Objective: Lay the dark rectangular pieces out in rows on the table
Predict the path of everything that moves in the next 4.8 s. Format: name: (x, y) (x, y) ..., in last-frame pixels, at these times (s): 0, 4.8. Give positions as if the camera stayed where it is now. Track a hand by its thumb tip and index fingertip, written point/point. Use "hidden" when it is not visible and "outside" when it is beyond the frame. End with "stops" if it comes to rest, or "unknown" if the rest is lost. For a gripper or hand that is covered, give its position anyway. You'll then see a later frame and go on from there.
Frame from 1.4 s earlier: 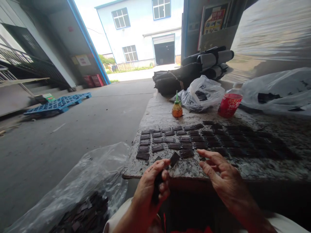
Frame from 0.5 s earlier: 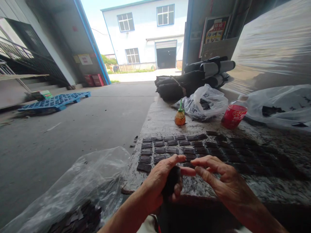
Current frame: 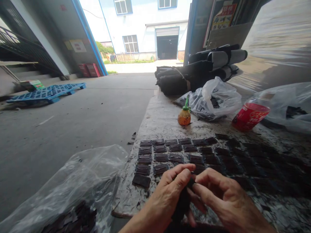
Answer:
left hand: (190, 170)/(193, 167) (171, 185)/(173, 174)

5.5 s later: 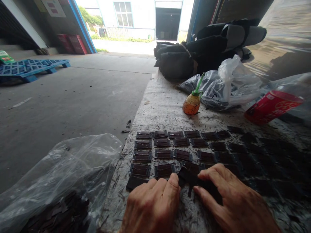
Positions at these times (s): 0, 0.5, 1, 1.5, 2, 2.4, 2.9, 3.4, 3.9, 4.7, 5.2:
dark rectangular piece: (189, 177) (188, 186) (186, 192) (193, 190) (190, 191) (190, 191) (190, 191) (190, 191) (178, 186) (172, 189) (172, 188)
dark rectangular piece: (209, 188) (210, 190) (211, 191) (211, 193) (211, 201) (218, 204) (218, 204) (217, 203) hidden hidden hidden
left hand: (172, 191)/(176, 177) (172, 191)/(175, 174) (171, 201)/(176, 181) (183, 205)/(186, 183) (177, 202)/(187, 185) (183, 210)/(195, 195) (199, 229)/(209, 204) (170, 208)/(179, 195) (164, 194)/(167, 185) (166, 194)/(166, 186) (167, 192)/(165, 185)
right hand: (203, 186)/(201, 182) (208, 194)/(206, 202) (208, 198)/(200, 199) (224, 189)/(206, 177) (223, 197)/(213, 195) (243, 207)/(222, 194) outside/(211, 199) (217, 203)/(207, 186) (194, 192)/(189, 187) (211, 185)/(205, 176) (202, 191)/(187, 175)

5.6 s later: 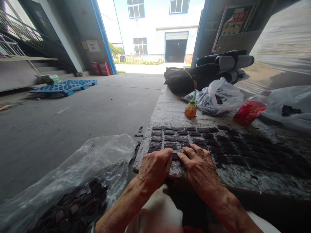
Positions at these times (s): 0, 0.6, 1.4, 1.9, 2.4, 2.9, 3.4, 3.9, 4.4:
stack of dark rectangular pieces: hidden hidden (207, 176) (226, 178) (247, 180) (228, 157) (228, 160) (221, 156) (219, 154)
dark rectangular piece: (175, 156) (181, 155) (190, 155) stops
dark rectangular piece: hidden hidden hidden hidden hidden (247, 163) (255, 171) (242, 164) (242, 162)
left hand: (171, 157)/(172, 154) (176, 156)/(176, 156) (221, 169)/(222, 169) (259, 187)/(258, 203) (274, 184)/(277, 192) (246, 157)/(242, 165) (249, 163)/(244, 168) (237, 154)/(233, 164) (235, 152)/(229, 158)
right hand: (187, 161)/(178, 154) (193, 150)/(189, 147) (225, 173)/(223, 183) (241, 205)/(236, 204) (257, 179)/(258, 189) (249, 159)/(242, 166) (249, 165)/(250, 172) (246, 168)/(246, 172) (249, 164)/(246, 169)

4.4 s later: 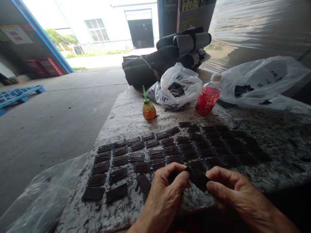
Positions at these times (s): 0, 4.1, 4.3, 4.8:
stack of dark rectangular pieces: (174, 177) (150, 193) (148, 184) (170, 185)
dark rectangular piece: (199, 179) (180, 174) (179, 175) (181, 170)
dark rectangular piece: hidden (159, 191) (162, 188) (185, 189)
left hand: (189, 171)/(187, 175) (152, 185)/(164, 167) (159, 176)/(164, 164) (179, 180)/(182, 163)
right hand: (205, 183)/(205, 182) (184, 190)/(176, 172) (189, 189)/(176, 176) (196, 174)/(187, 168)

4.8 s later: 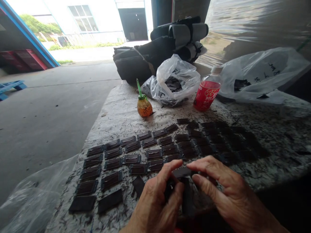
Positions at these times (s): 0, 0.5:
dark rectangular piece: (181, 172) (188, 165)
right hand: (197, 176)/(188, 170) (205, 170)/(198, 167)

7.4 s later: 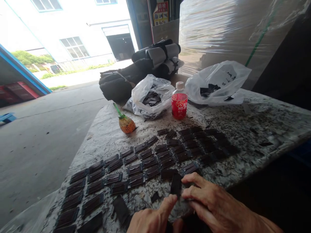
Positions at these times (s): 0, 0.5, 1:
right hand: (197, 203)/(181, 202) (198, 204)/(188, 208) unknown

